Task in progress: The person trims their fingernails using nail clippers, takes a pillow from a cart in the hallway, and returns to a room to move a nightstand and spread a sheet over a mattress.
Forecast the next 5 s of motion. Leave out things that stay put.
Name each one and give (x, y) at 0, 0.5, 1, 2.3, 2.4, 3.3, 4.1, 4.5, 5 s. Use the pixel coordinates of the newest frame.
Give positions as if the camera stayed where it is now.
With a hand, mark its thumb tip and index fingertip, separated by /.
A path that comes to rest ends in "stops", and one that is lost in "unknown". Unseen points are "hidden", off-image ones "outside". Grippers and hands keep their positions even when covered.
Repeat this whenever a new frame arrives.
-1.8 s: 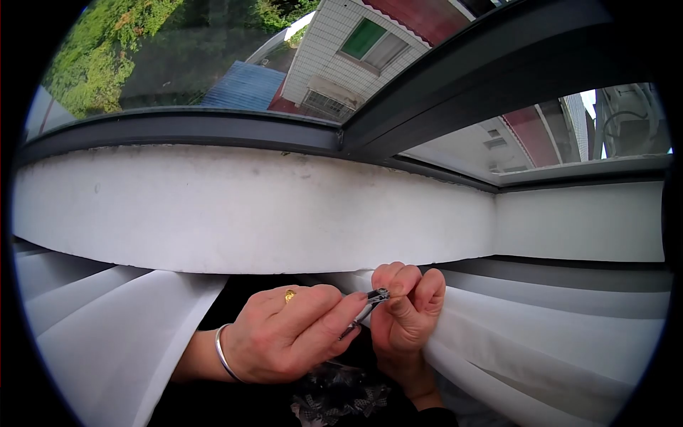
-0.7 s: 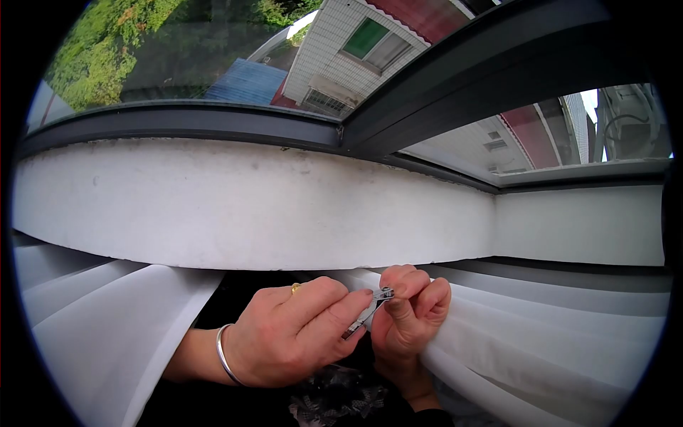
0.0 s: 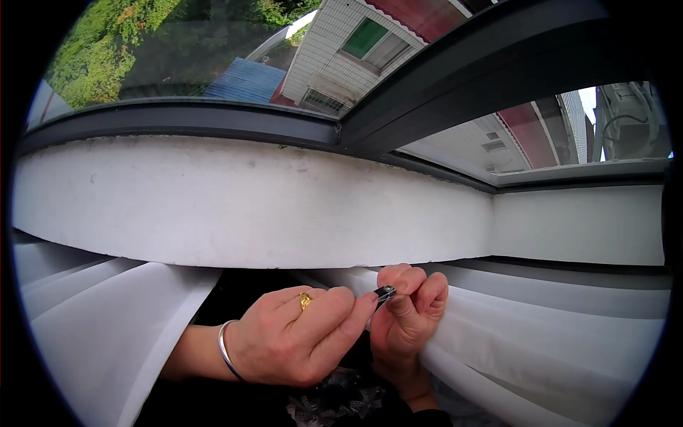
silver nail clippers: (382, 296) (382, 298) (381, 300) (372, 313) (372, 309) (383, 294) (379, 293) (383, 293) (384, 290)

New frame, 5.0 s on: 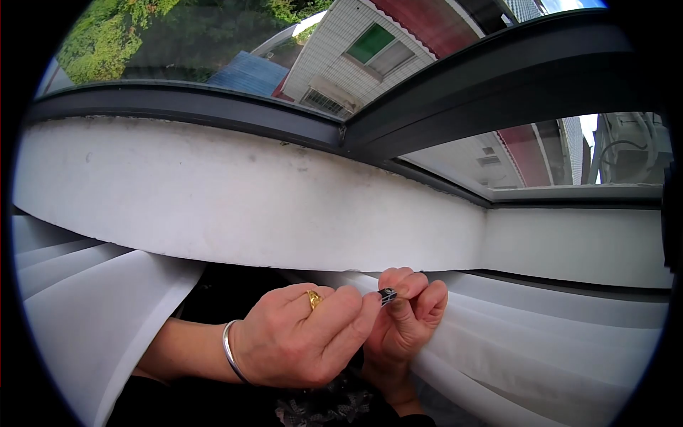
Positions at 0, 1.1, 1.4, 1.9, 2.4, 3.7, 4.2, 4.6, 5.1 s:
silver nail clippers: (385, 297) (292, 275) (298, 284) (294, 293) (299, 277) (309, 244) (303, 296) (314, 323) (308, 296)
left hand: (347, 314)/(368, 297) (342, 303)/(343, 270) (349, 306)/(345, 287) (347, 312)/(353, 293) (351, 298)/(356, 272) (357, 261)/(359, 247) (336, 275)/(341, 263) (320, 286)/(333, 272) (317, 281)/(319, 275)
right hand: (392, 296)/(421, 310) (366, 292)/(383, 301) (351, 300)/(374, 307) (355, 311)/(373, 314) (357, 292)/(372, 300) (360, 260)/(377, 273) (355, 279)/(381, 286) (342, 289)/(380, 299) (341, 287)/(378, 297)

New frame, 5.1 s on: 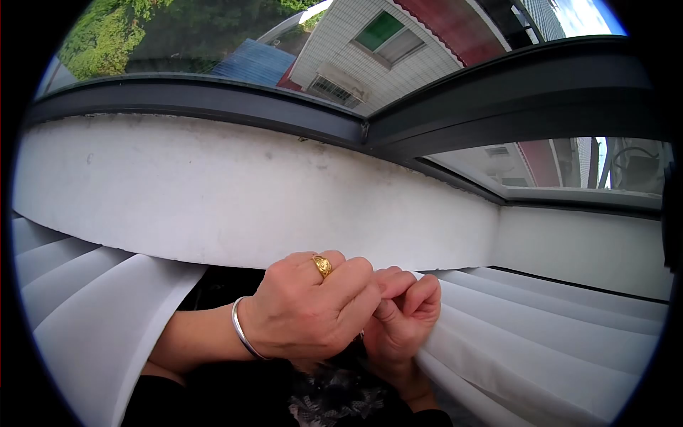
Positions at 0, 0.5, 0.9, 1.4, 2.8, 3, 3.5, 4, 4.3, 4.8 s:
silver nail clippers: (340, 313) (333, 285) (334, 279) (334, 274) (329, 270) (329, 280) (330, 289) (323, 274) (335, 310) (320, 309)
left hand: (347, 295)/(351, 291) (380, 294)/(396, 260) (381, 288)/(392, 251) (383, 283)/(398, 248) (378, 284)/(391, 265) (384, 294)/(397, 272) (381, 302)/(400, 278) (375, 286)/(378, 284) (383, 334)/(394, 286) (364, 317)/(387, 290)
right hand: (371, 301)/(407, 309) (393, 285)/(404, 287) (385, 279)/(398, 279) (391, 278)/(401, 279) (390, 290)/(403, 290) (392, 299)/(404, 298) (393, 312)/(406, 312) (381, 309)/(397, 323) (382, 316)/(400, 325) (401, 319)/(403, 319)

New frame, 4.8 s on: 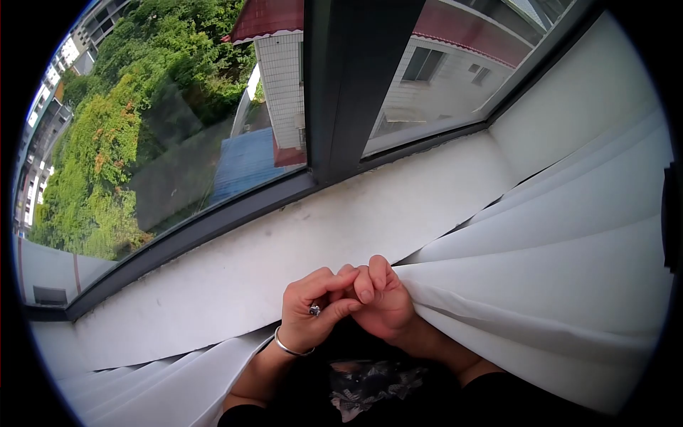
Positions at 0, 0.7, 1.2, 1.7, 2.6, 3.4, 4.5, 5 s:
silver nail clippers: (315, 310) (295, 308) (323, 330) (459, 401) (570, 400) outside outside outside
left hand: (356, 302)/(355, 276) (333, 301)/(335, 283) (368, 326)/(362, 309) (479, 403)/(481, 386) (567, 408)/(572, 405) outside outside outside
right hand: (371, 291)/(382, 290) (380, 302)/(382, 294) (370, 316)/(379, 315) (480, 390)/(488, 391) (569, 410)/(566, 413) outside outside outside

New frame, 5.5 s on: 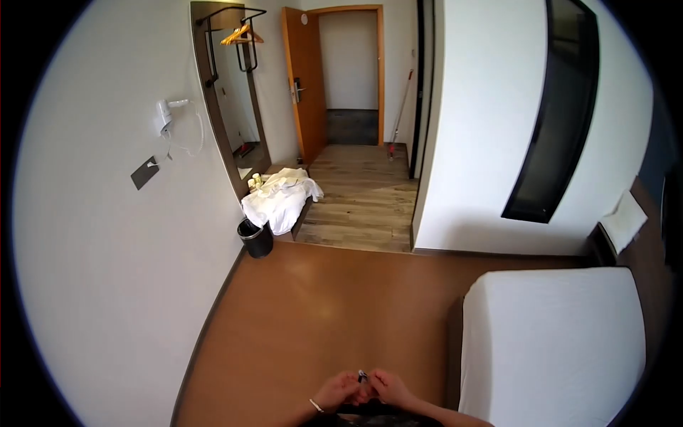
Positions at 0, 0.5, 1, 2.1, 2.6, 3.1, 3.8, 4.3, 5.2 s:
silver nail clippers: (362, 377) (356, 208) (367, 139) (345, 96) (341, 87) (339, 80) (319, 68) hidden hidden
left hand: (357, 383)/(361, 382) (355, 209)/(359, 210) (364, 143)/(366, 144) (345, 96)/(345, 98) (344, 88)/(345, 88) (338, 83)/(337, 82) (326, 64)/(326, 64) (304, 68)/(301, 67) (307, 68)/(306, 67)
right hand: (371, 377)/(369, 383) (359, 206)/(362, 211) (366, 135)/(366, 138) (350, 98)/(348, 98) (345, 87)/(344, 88) (338, 80)/(338, 80) (319, 69)/(319, 68) (294, 65)/(294, 64) (292, 62)/(292, 61)

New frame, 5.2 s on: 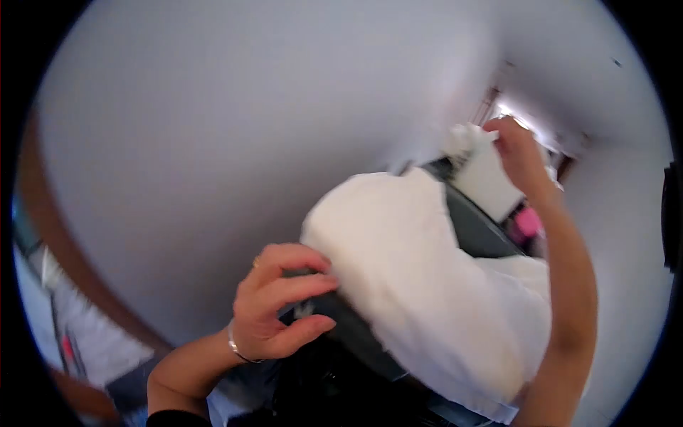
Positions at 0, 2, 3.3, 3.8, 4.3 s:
left hand: (334, 323)/(331, 281) (36, 256)/(37, 258) (59, 152)/(59, 153) (58, 156)/(58, 156) (65, 126)/(64, 126)
right hand: (501, 141)/(490, 128) (77, 243)/(80, 243) (88, 148)/(89, 149) (80, 125)/(80, 125) (90, 129)/(91, 129)

